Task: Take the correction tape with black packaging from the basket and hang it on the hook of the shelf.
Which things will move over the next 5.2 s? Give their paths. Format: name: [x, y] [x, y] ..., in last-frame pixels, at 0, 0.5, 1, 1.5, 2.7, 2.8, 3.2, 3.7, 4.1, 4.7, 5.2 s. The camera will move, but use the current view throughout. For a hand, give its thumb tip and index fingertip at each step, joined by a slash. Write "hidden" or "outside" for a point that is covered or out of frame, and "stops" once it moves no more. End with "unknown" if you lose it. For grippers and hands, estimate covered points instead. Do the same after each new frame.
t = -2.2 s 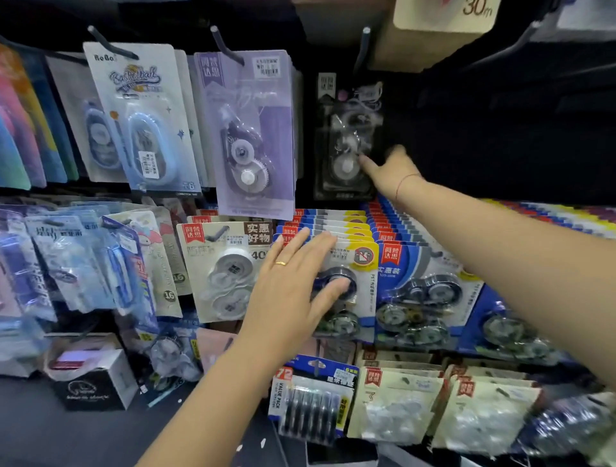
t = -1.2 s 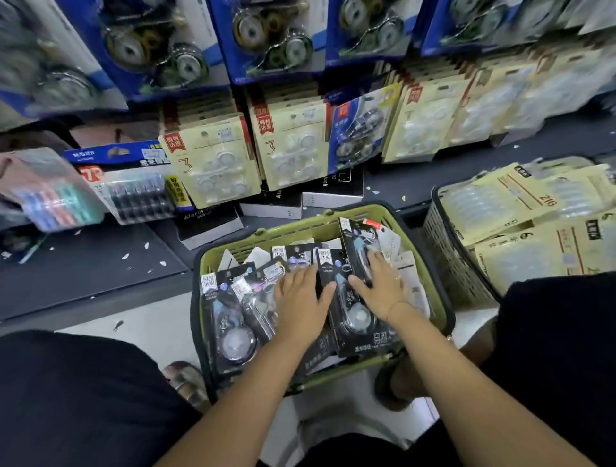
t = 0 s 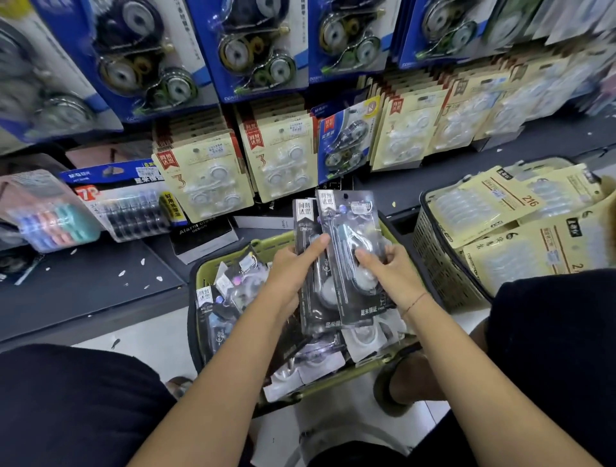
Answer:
black correction tape pack: [354, 255] [341, 230] [227, 61] hidden outside outside outside outside outside hidden hidden
black correction tape pack: [319, 268] [304, 247] [138, 106] outside outside outside outside outside outside outside outside
left hand: [338, 232]/[327, 242] [327, 232]/[309, 222] [123, 63]/[151, 91] outside outside outside outside outside outside outside outside
right hand: [352, 245]/[368, 251] [343, 220]/[352, 232] [235, 55]/[255, 54] unknown

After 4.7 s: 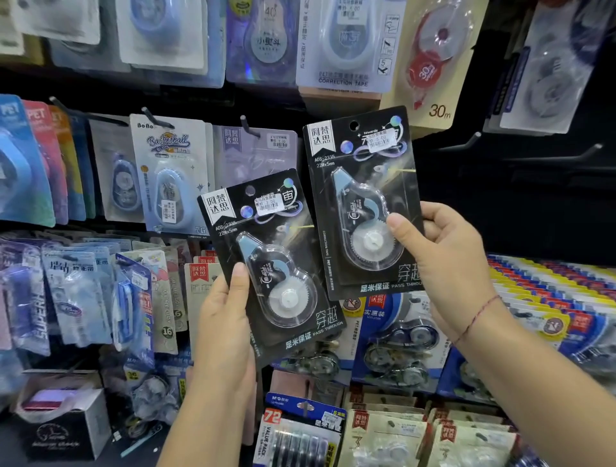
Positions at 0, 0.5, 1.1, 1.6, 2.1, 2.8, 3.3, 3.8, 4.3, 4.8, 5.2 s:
black correction tape pack: [366, 202] [351, 204] [345, 199] hidden hidden hidden hidden hidden hidden hidden hidden
black correction tape pack: [272, 262] [252, 267] [267, 258] [381, 203] [371, 213] [341, 201] [370, 282] hidden hidden hidden hidden
left hand: [244, 263]/[266, 254] [224, 263]/[242, 252] [237, 257]/[257, 246] [299, 233]/[328, 239] [333, 282]/[349, 279] [325, 284]/[341, 275] [396, 410]/[402, 400] outside outside outside outside
right hand: [390, 213]/[395, 207] [363, 211]/[369, 210] [350, 203]/[364, 196] [396, 191]/[397, 180] [381, 195]/[383, 191] [353, 190]/[359, 190] [461, 350]/[463, 340] outside outside outside outside

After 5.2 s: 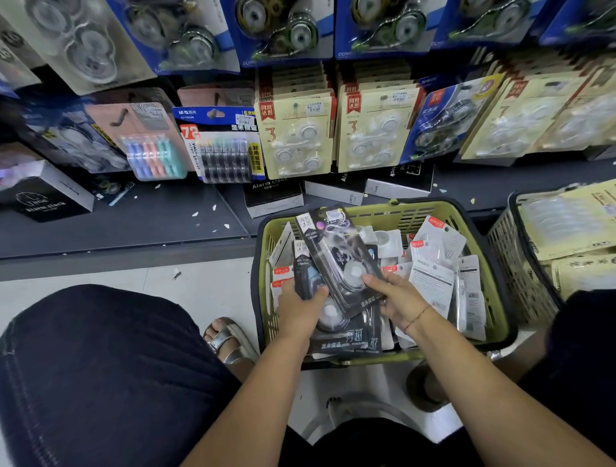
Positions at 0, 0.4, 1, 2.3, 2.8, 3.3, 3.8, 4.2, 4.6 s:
black correction tape pack with pink dot: [342, 262] [350, 251] [362, 235] hidden outside outside outside hidden hidden
black correction tape pack: [325, 303] [341, 305] [338, 292] outside outside outside outside outside outside
left hand: [329, 283]/[309, 280] [339, 282]/[307, 258] [341, 270]/[310, 241] outside outside outside outside outside outside
right hand: [361, 279]/[358, 274] [366, 273]/[362, 266] [372, 261]/[367, 258] outside outside outside outside outside outside

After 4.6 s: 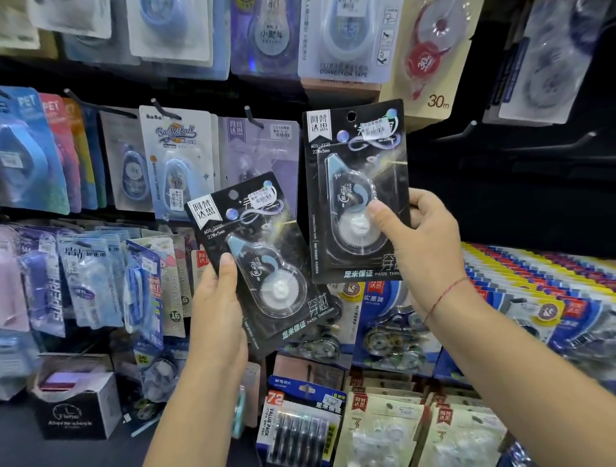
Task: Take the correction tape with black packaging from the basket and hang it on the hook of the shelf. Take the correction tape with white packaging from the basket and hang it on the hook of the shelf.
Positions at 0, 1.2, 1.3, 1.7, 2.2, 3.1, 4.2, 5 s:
black correction tape pack: [262, 265] [284, 259] [296, 254] [379, 178] [368, 185] [342, 193] hidden hidden
left hand: [230, 252]/[249, 244] [252, 248]/[275, 246] [266, 245]/[289, 243] [309, 243]/[318, 240] [333, 288]/[327, 257] [334, 291]/[326, 260] outside outside
right hand: [370, 200]/[381, 197] [346, 218]/[361, 207] [331, 248]/[335, 236] [386, 198]/[391, 188] [375, 203]/[380, 192] [347, 202]/[355, 211] outside outside

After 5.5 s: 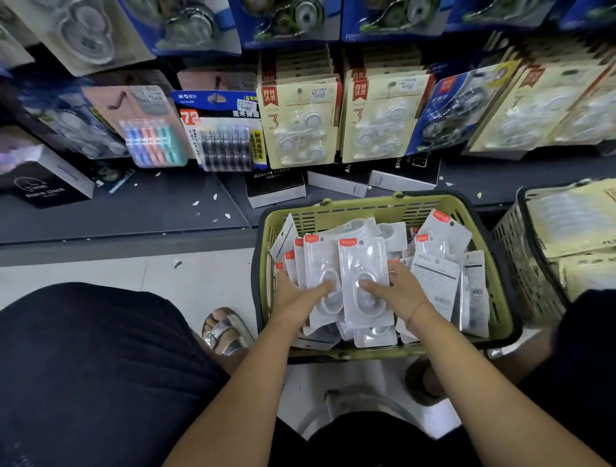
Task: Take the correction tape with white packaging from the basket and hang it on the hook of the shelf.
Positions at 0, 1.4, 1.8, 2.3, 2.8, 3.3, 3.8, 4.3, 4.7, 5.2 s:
white correction tape pack: [366, 281] outside hidden hidden outside outside outside outside stops
white correction tape pack: [323, 277] outside outside outside outside outside outside outside outside hidden
left hand: [336, 280]/[303, 265] outside outside outside outside outside outside outside outside outside

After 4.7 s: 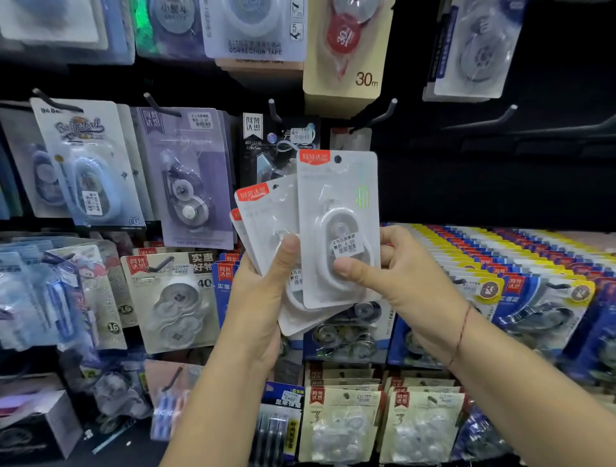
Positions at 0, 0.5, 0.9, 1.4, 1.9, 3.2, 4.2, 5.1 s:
white correction tape pack: [339, 228] [402, 159] [383, 172] [354, 164] [339, 164] [339, 164] hidden hidden
white correction tape pack: [274, 246] [299, 258] [292, 253] [286, 240] [295, 248] [378, 172] [338, 169] [338, 169]
white correction tape pack: hidden hidden hidden hidden hidden [302, 262] [302, 245] [390, 168]
white correction tape pack: hidden hidden hidden hidden hidden [243, 234] [243, 226] [280, 235]
left hand: [298, 233]/[295, 222] [303, 244]/[295, 232] [294, 237]/[287, 224] [292, 233]/[286, 216] [310, 228]/[287, 217] [290, 236]/[292, 230] [299, 229]/[288, 216] [268, 230]/[285, 219]
right hand: [333, 267]/[353, 234] [408, 178]/[429, 163] [391, 186]/[402, 175] [355, 175]/[360, 189] [337, 191]/[341, 203] [386, 175]/[392, 173] [320, 247]/[325, 232] [398, 189]/[408, 171]

